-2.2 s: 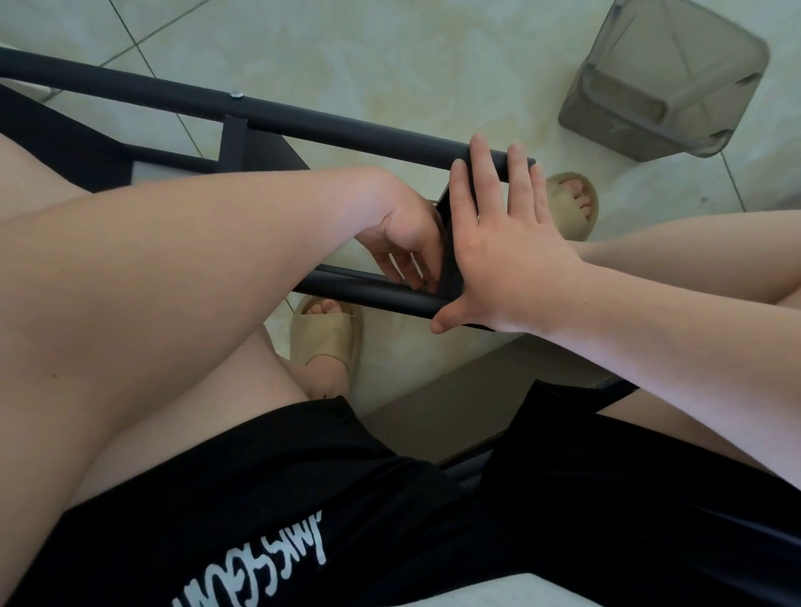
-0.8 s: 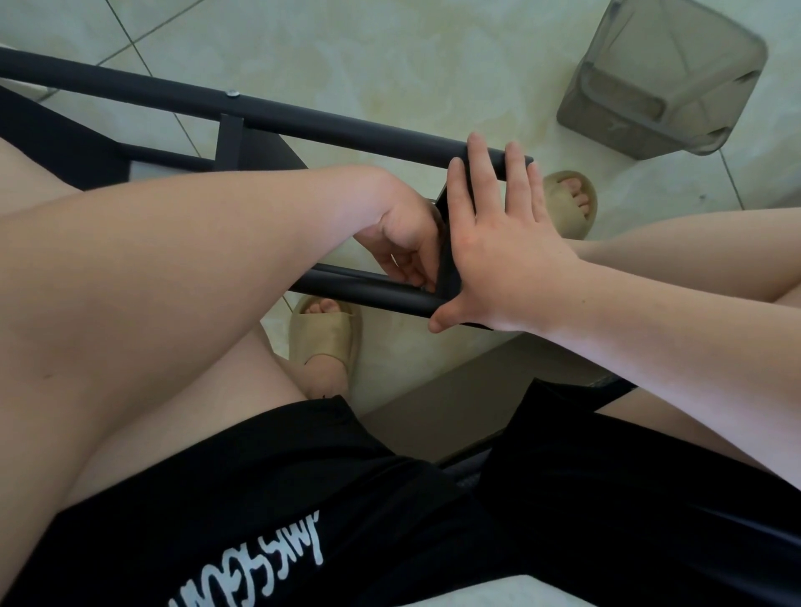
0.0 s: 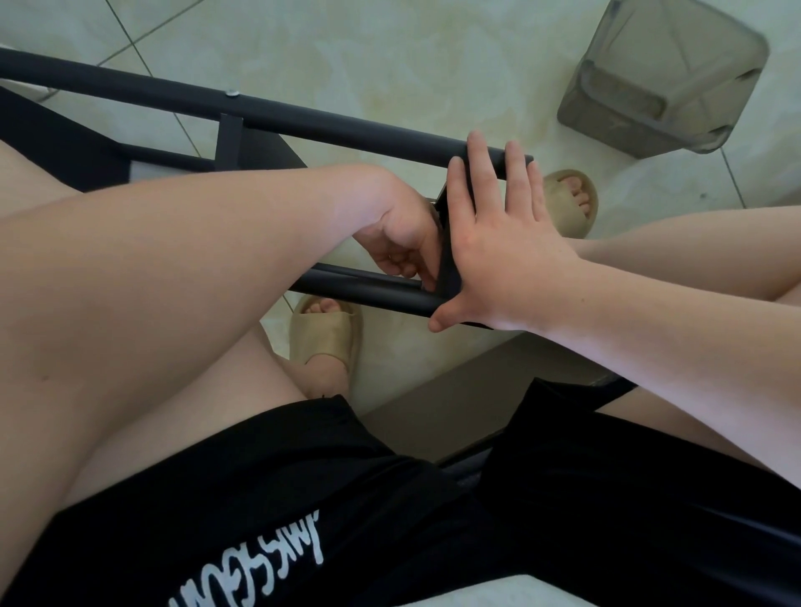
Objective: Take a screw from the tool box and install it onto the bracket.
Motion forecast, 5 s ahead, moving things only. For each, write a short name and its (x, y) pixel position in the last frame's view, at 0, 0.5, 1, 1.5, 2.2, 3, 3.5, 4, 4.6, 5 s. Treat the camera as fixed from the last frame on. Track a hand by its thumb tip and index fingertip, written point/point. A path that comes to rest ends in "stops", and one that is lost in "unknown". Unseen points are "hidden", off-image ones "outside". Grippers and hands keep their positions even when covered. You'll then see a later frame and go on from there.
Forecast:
black metal shelf rack: (247, 146) (247, 146) (210, 101) (205, 102) (272, 59) (284, 60) outside stops
left hand: (432, 281)/(440, 283) (428, 281)/(444, 279) (400, 133)/(397, 153) (291, 113)/(305, 98) outside outside outside (654, 65)/(654, 26) (626, 107)/(588, 112) (630, 110)/(597, 112)
right hand: (420, 323)/(458, 153) (423, 321)/(459, 153) (430, 207)/(437, 37) (423, 170)/(431, 52) outside outside outside (681, 90)/(688, 50) (662, 123)/(653, 125) (657, 132)/(650, 128)

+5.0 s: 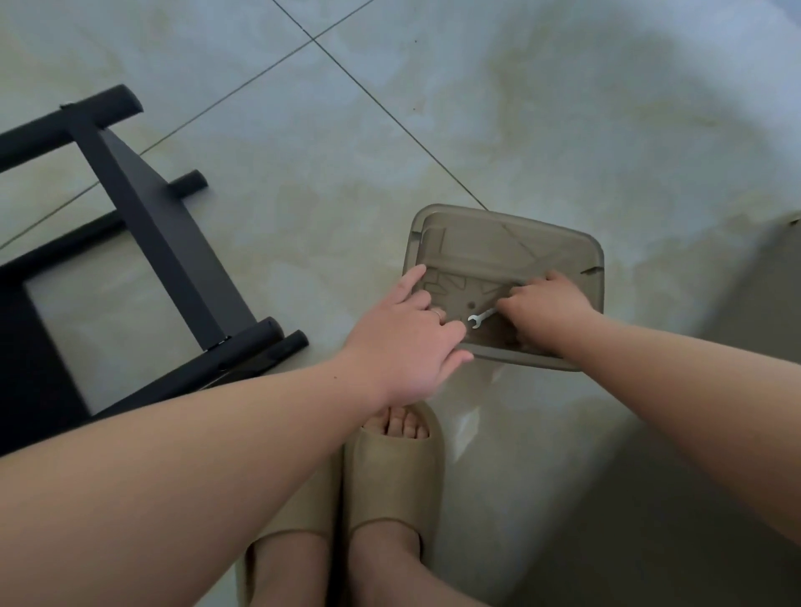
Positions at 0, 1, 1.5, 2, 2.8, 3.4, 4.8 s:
black metal shelf rack: (150, 244) (150, 244) outside outside outside outside outside
long silver screw: hidden (522, 239) (327, 321) (198, 374) (206, 386) (202, 390) (191, 391)
left hand: (465, 348)/(434, 342) (328, 398)/(315, 334) outside (160, 310)/(175, 358) (227, 318)/(228, 353) (225, 321)/(229, 358) (212, 324)/(223, 358)
right hand: (518, 322)/(511, 314) (500, 255)/(483, 245) (130, 453)/(76, 466) (243, 361)/(238, 361) (250, 396)/(249, 389) (245, 399)/(244, 399) (228, 394)/(212, 395)

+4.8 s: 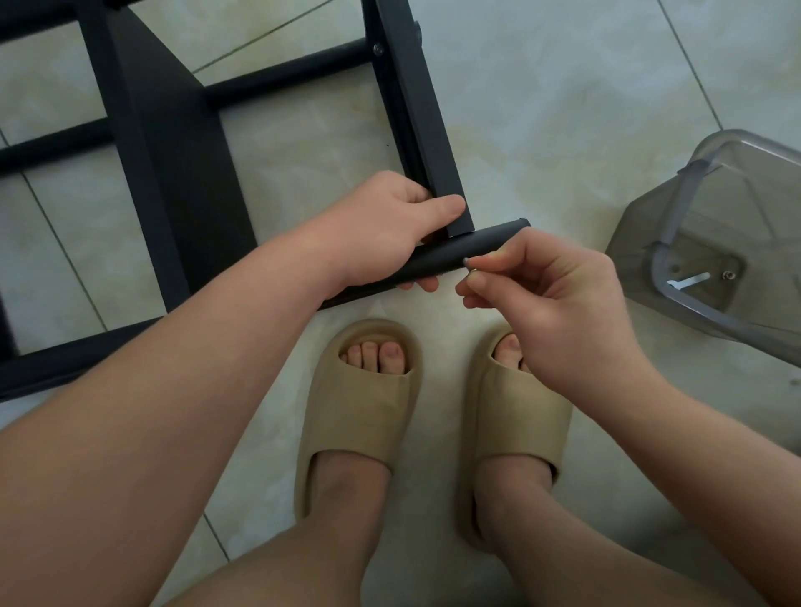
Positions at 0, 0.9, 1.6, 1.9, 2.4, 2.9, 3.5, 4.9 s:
black metal shelf rack: (182, 169) (175, 169) (381, 86) (381, 86) (381, 86) (381, 86) (381, 86) (243, 146)
long silver screw: (471, 268) (465, 258) hidden hidden hidden hidden (468, 256) (485, 322)
small silver nut: (730, 275) (730, 275) (730, 275) (730, 275) (751, 235) (790, 162) (426, 200) (424, 242)
left hand: (461, 202)/(441, 244) (461, 200)/(437, 233) (712, 264)/(713, 228) (664, 304)/(664, 286) (680, 304)/(659, 290) (697, 165)/(686, 187) (421, 131)/(460, 177) (421, 241)/(460, 244)
right hand: (471, 283)/(478, 279) (461, 262)/(488, 258) (791, 286)/(777, 245) (749, 288)/(726, 274) (766, 267)/(736, 269) (795, 176)/(797, 159) (478, 186)/(456, 149) (480, 344)/(489, 134)

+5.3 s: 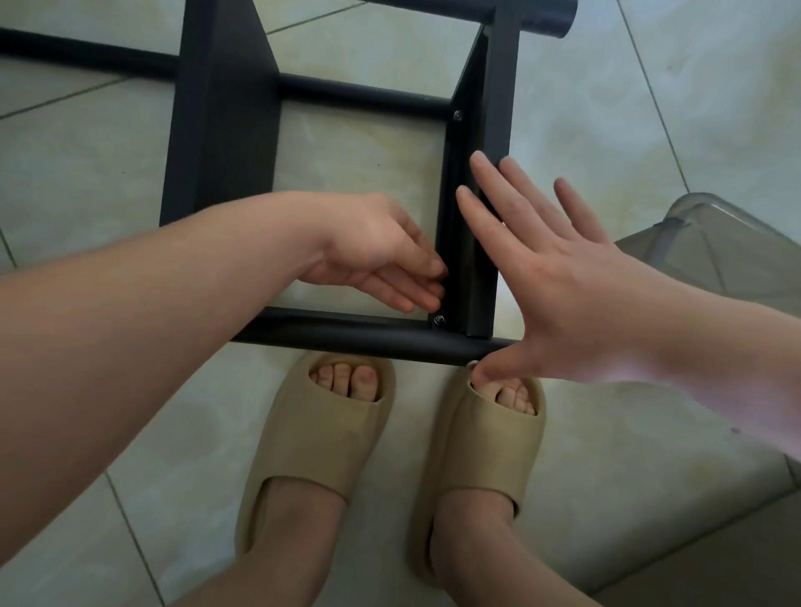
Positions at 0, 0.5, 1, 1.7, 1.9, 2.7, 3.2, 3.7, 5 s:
black metal shelf rack: (228, 138) (233, 121) (232, 120) (233, 124) stops
left hand: (439, 271)/(441, 275) (457, 306)/(463, 312) (454, 318)/(463, 324) (454, 321)/(462, 327) (454, 318)/(462, 324) (457, 318)/(463, 327) (456, 319)/(464, 324) (448, 319)/(462, 324) (457, 317)/(462, 325)

